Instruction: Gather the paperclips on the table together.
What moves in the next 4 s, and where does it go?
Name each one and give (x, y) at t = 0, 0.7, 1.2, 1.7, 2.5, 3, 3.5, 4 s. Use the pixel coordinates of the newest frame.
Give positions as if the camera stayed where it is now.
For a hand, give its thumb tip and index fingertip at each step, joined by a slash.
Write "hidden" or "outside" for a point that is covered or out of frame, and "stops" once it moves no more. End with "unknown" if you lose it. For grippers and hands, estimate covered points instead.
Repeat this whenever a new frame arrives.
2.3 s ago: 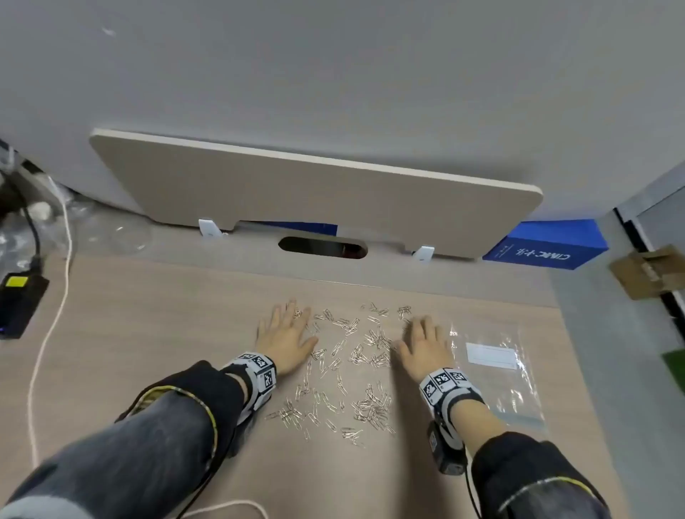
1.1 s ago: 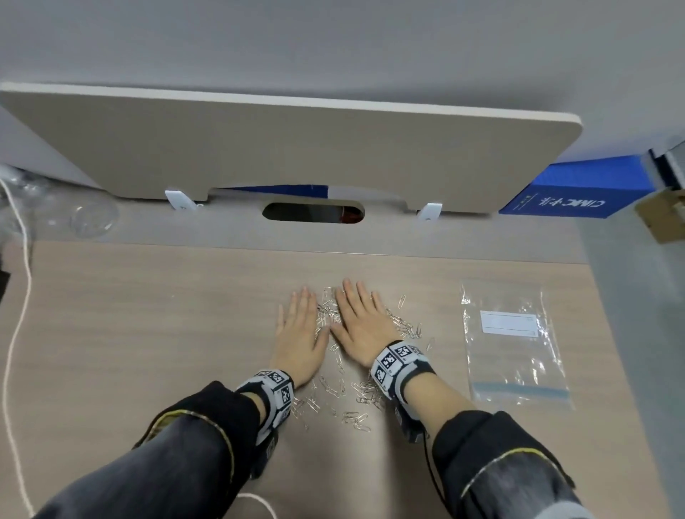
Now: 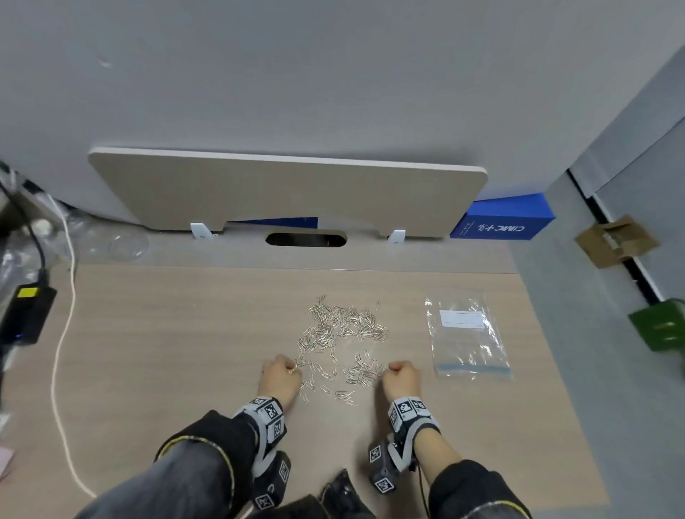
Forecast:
pile of silver paperclips: (340, 345) (340, 342) (339, 339) (341, 333) (342, 325) (334, 322) (344, 323) (345, 323)
left hand: (293, 374)/(295, 369) (310, 398)/(328, 398) (304, 408)/(315, 415) (315, 380)/(330, 384) (317, 369)/(331, 375) (278, 347)/(283, 356) (311, 343)/(323, 346) (327, 321)/(319, 290)
right hand: (390, 376)/(387, 368) (372, 390)/(363, 383) (346, 404)/(330, 412) (375, 389)/(362, 390) (368, 379)/(354, 386) (344, 344)/(334, 341) (378, 341)/(370, 334) (360, 322)/(373, 300)

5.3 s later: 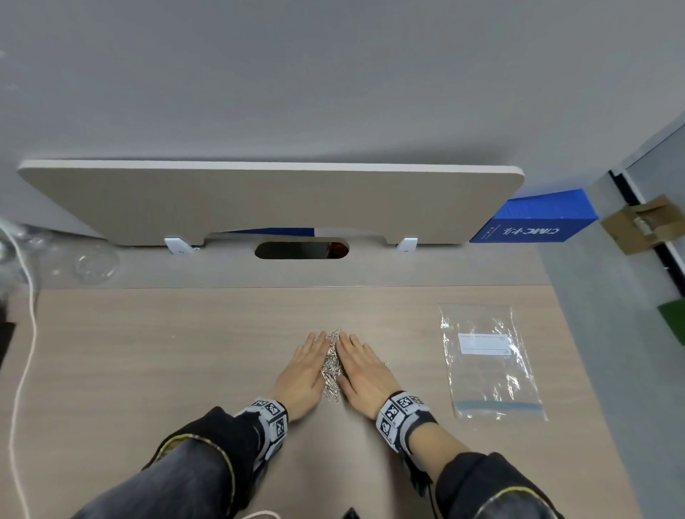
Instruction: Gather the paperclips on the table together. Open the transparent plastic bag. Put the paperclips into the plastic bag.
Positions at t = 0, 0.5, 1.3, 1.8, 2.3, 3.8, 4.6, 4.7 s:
pile of silver paperclips: (332, 367) (345, 368) (372, 385) (355, 398) (355, 398) (329, 375) (323, 375) (323, 375)
transparent zip plastic bag: (490, 362) (490, 362) (489, 362) (447, 332) (348, 275) (241, 381) stops
left hand: (317, 374)/(327, 335) (328, 388)/(328, 346) (353, 365)/(364, 347) (420, 351)/(410, 333) (298, 274)/(305, 268) (262, 388)/(268, 390) (274, 386)/(271, 386) (274, 385)/(269, 383)
right hand: (340, 374)/(339, 339) (352, 391)/(367, 356) (475, 418)/(491, 380) (469, 389)/(457, 367) (372, 282)/(412, 261) (322, 369)/(323, 372) (352, 376)/(346, 363) (350, 372)/(349, 366)

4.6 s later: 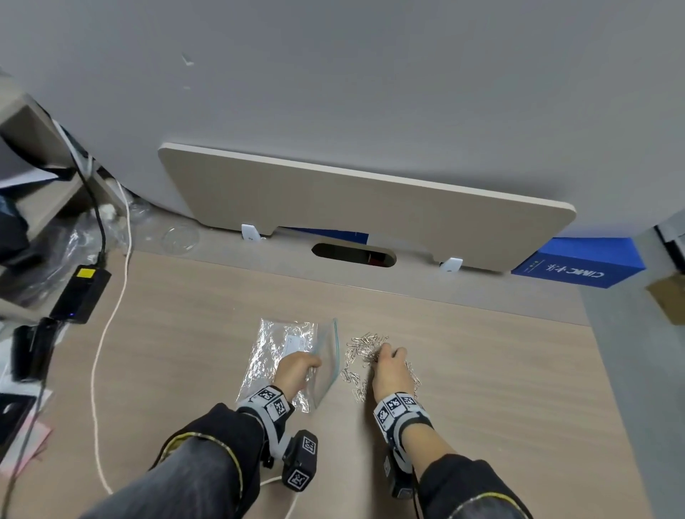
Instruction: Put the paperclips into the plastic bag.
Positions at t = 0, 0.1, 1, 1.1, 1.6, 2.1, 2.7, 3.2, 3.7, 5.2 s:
right hand: (389, 371)/(384, 360) (387, 368)/(386, 363) (327, 347)/(325, 349) (323, 353)/(319, 355) (386, 359)/(391, 351) (361, 393)/(391, 376) (387, 383)/(395, 382) (340, 358)/(347, 360) (345, 356)/(329, 356) (379, 401)/(359, 404)

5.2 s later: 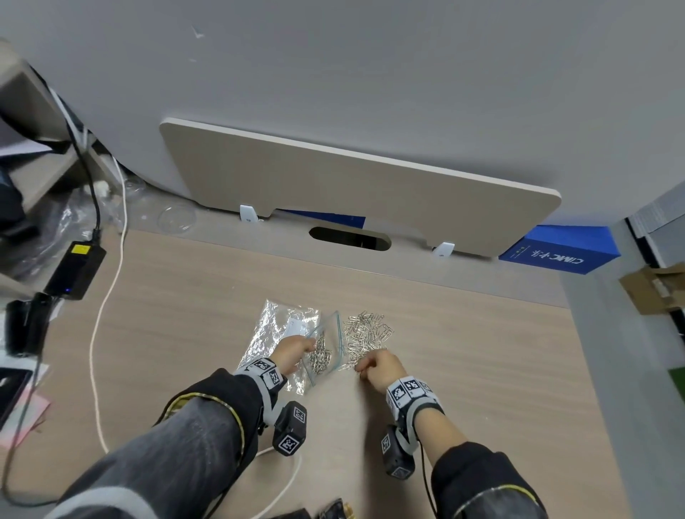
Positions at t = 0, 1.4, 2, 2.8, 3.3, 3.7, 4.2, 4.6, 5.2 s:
pile of silver paperclips: (366, 335) (364, 338) (364, 327) (353, 330) (359, 347) (357, 347) (358, 347) (359, 346) (372, 325)
left hand: (315, 343)/(312, 344) (312, 345)/(311, 343) (307, 349)/(313, 340) (301, 341)/(313, 340) stops
right hand: (376, 374)/(358, 376) (378, 348)/(379, 348) (329, 337)/(323, 337) (340, 350)/(343, 329) (352, 350)/(371, 319) (359, 360)/(362, 344) (370, 351)/(370, 345) (369, 340)/(372, 339) (335, 327)/(333, 327)

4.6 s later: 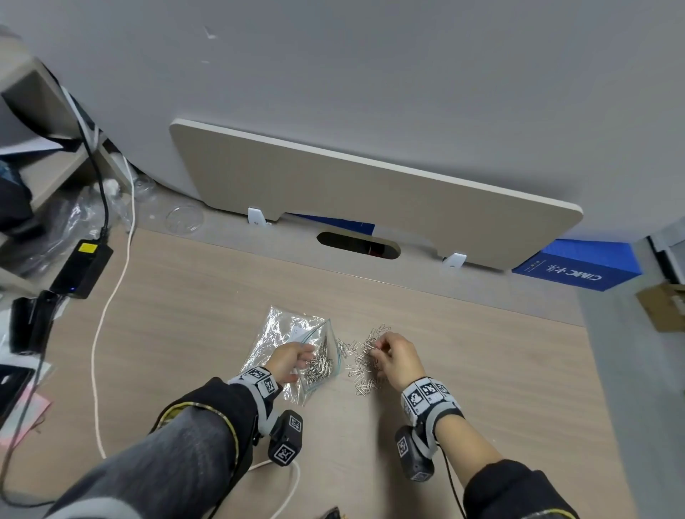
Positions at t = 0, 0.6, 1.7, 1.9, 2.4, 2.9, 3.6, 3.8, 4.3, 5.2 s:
pile of silver paperclips: (364, 360) (378, 339) (365, 375) (363, 371) (365, 367) (365, 358) (367, 364) (380, 351) (368, 367) (370, 359)
right hand: (374, 353)/(377, 353) (340, 339)/(337, 338) (367, 349)/(372, 322) (351, 380)/(365, 338) (354, 381)/(381, 352) (374, 363)/(379, 357) (367, 345)/(373, 349) (330, 342)/(336, 346) (373, 351)/(376, 351) (377, 378)/(383, 373)

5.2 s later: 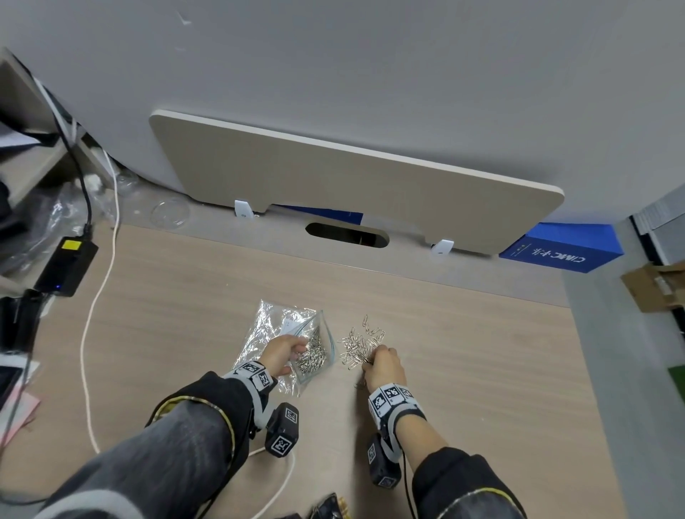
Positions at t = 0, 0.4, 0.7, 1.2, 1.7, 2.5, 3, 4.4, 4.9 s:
pile of silver paperclips: (361, 346) (360, 347) (356, 351) (371, 339) (353, 349) (358, 366) (356, 360) (312, 358) (310, 356)
right hand: (368, 364)/(374, 359) (371, 360)/(375, 361) (361, 345)/(362, 346) (327, 336)/(326, 336) (352, 342)/(371, 332) (370, 355)/(369, 345) (363, 377)/(364, 358) (340, 343)/(338, 340) (351, 333)/(344, 330)

